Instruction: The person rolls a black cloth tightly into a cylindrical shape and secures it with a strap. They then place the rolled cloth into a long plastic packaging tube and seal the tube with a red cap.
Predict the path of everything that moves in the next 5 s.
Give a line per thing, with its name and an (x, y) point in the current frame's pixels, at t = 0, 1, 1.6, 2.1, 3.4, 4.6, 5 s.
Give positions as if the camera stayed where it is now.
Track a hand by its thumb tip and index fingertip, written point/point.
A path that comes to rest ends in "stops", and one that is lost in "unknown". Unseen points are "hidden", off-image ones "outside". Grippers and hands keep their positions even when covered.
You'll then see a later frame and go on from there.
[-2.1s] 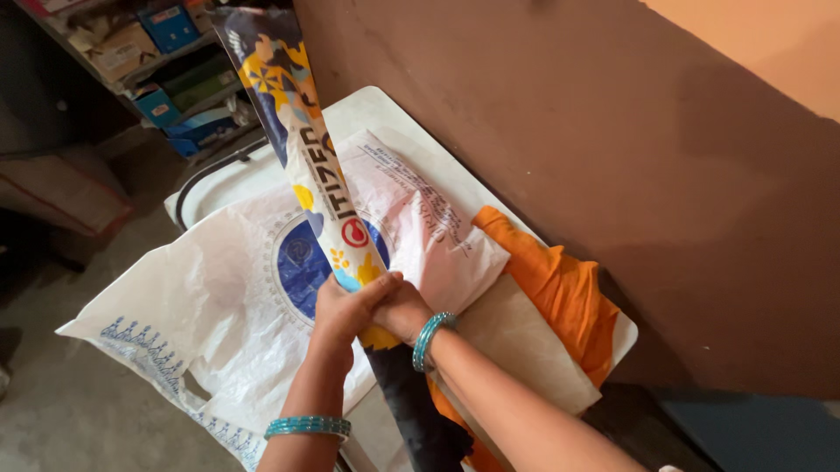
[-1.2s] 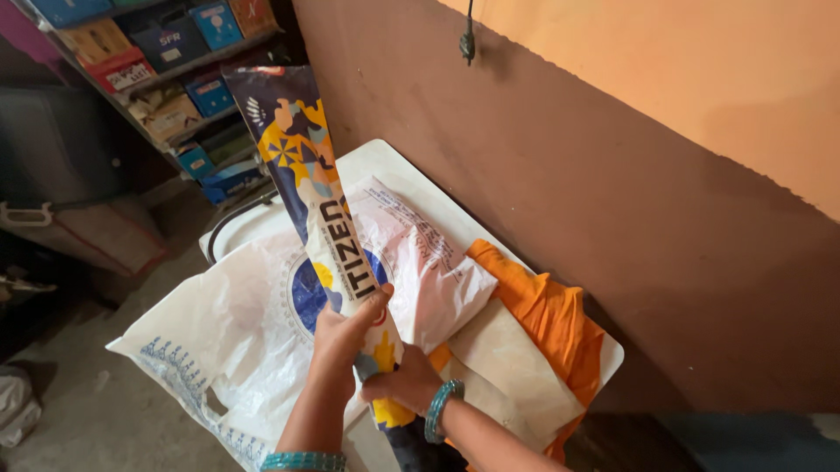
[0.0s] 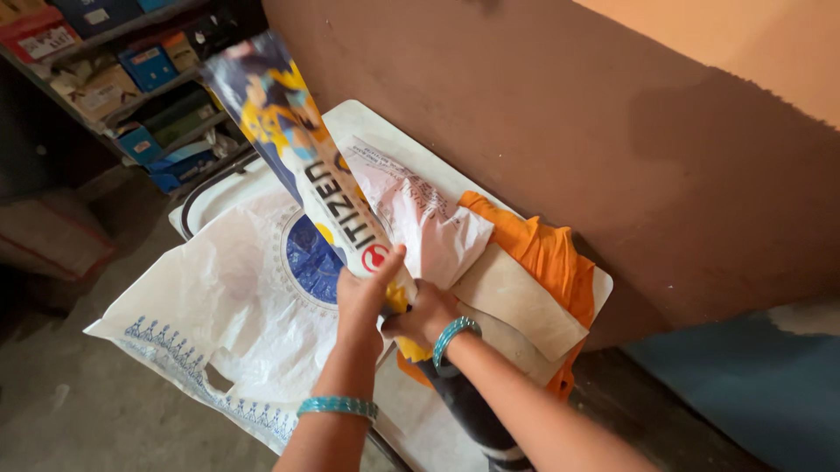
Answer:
printed Citizen plastic sleeve: (324, 194) (297, 23) (342, 65) (338, 110) (297, 197) (416, 187) (419, 204)
rolled black umbrella with red handle: (470, 404) (421, 287) (436, 300) (432, 326) (421, 363) (420, 118) (419, 164)
left hand: (399, 250)/(386, 252) (405, 147)/(378, 134) (435, 200)/(409, 185) (429, 232)/(407, 215) (398, 288)/(393, 284) (330, 76)/(368, 140) (414, 125)/(387, 79)
right hand: (387, 331)/(404, 302) (342, 216)/(366, 158) (380, 248)/(384, 204) (377, 260)/(385, 230) (388, 342)/(390, 306) outside (388, 85)/(427, 75)

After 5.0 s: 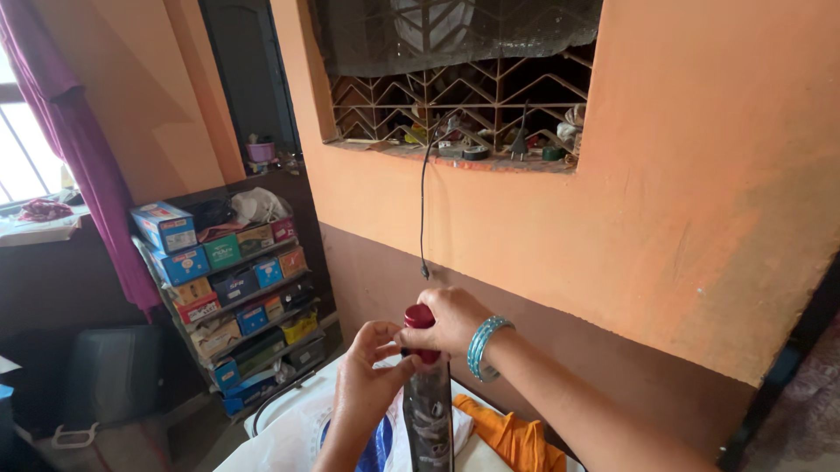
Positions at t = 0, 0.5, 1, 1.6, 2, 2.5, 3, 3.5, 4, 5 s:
printed Citizen plastic sleeve: (428, 417) (422, 416) (422, 423) (414, 428) (412, 426) (405, 428) stops
rolled black umbrella with red handle: (425, 387) (421, 387) (421, 392) (414, 397) (412, 396) (405, 398) stops
left hand: (420, 359)/(401, 331) (408, 384)/(400, 354) (402, 389)/(402, 383) (413, 389)/(401, 385) (400, 386)/(400, 380) (401, 377)/(400, 367) (403, 383)/(407, 375) (407, 392)/(404, 382) (403, 376)/(400, 361) (389, 378)/(388, 372)
right hand: (401, 339)/(426, 326) (397, 354)/(427, 340) (403, 354)/(413, 334) (425, 366)/(408, 333) (437, 372)/(427, 362) (420, 383)/(407, 361) (422, 384)/(424, 377) (429, 375)/(425, 375) (423, 371)/(421, 362) (414, 371)/(426, 366)

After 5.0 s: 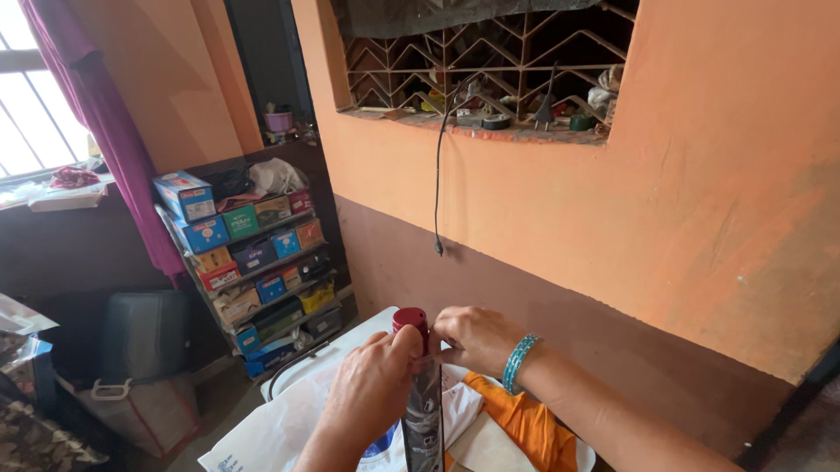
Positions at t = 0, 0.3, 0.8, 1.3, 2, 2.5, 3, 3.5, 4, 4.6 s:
printed Citizen plastic sleeve: (423, 417) (422, 414) (423, 421) (436, 422) (435, 426) (422, 427) (414, 426) (406, 433) (406, 424) (407, 425)
rolled black umbrella with red handle: (421, 388) (421, 387) (422, 394) (436, 394) (437, 400) (421, 400) (412, 400) (402, 405) stops
left hand: (409, 364)/(407, 358) (412, 353)/(386, 303) (431, 339)/(408, 327) (421, 376)/(417, 327) (410, 381)/(411, 366) (403, 375)/(399, 353) (384, 370)/(376, 360) (378, 374)/(384, 356) (385, 352)/(381, 354) (390, 359)/(390, 349)
right hand: (434, 358)/(446, 353) (442, 359)/(441, 350) (445, 358)/(439, 345) (433, 356)/(420, 324) (440, 369)/(419, 333) (424, 380)/(405, 334) (415, 383)/(394, 335) (412, 399)/(382, 351) (413, 353)/(387, 343) (431, 353)/(398, 356)

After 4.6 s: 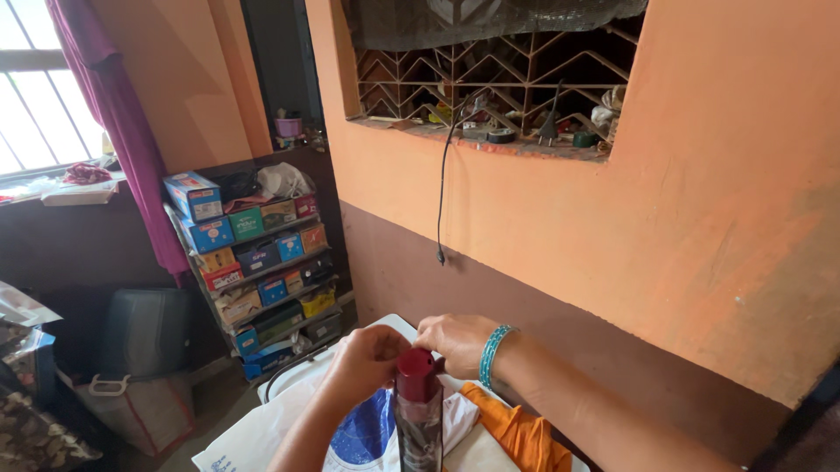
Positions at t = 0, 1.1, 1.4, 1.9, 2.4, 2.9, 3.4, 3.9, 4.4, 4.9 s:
printed Citizen plastic sleeve: (420, 430) (434, 421) (442, 421) (447, 420) (463, 432) (506, 434) (554, 389) (493, 310) (464, 329) (449, 335)
rolled black umbrella with red handle: (419, 406) (435, 397) (443, 397) (449, 403) (465, 415) (506, 434) (555, 387) (520, 302) (546, 355) (562, 428)
left hand: (406, 363)/(406, 353) (426, 357)/(422, 344) (424, 368)/(421, 357) (428, 358)/(429, 355) (443, 365)/(445, 357) (509, 352)/(505, 343) (538, 300)/(524, 307) (485, 293)/(536, 333) (495, 334)/(490, 336) (499, 376)/(487, 374)
right hand: (449, 360)/(416, 360) (462, 356)/(459, 348) (468, 357)/(460, 329) (485, 341)/(467, 323) (466, 399)/(446, 340) (541, 414)/(531, 358) (603, 357)/(610, 316) (568, 313)/(585, 281) (543, 382)/(550, 329) (511, 399)/(492, 336)

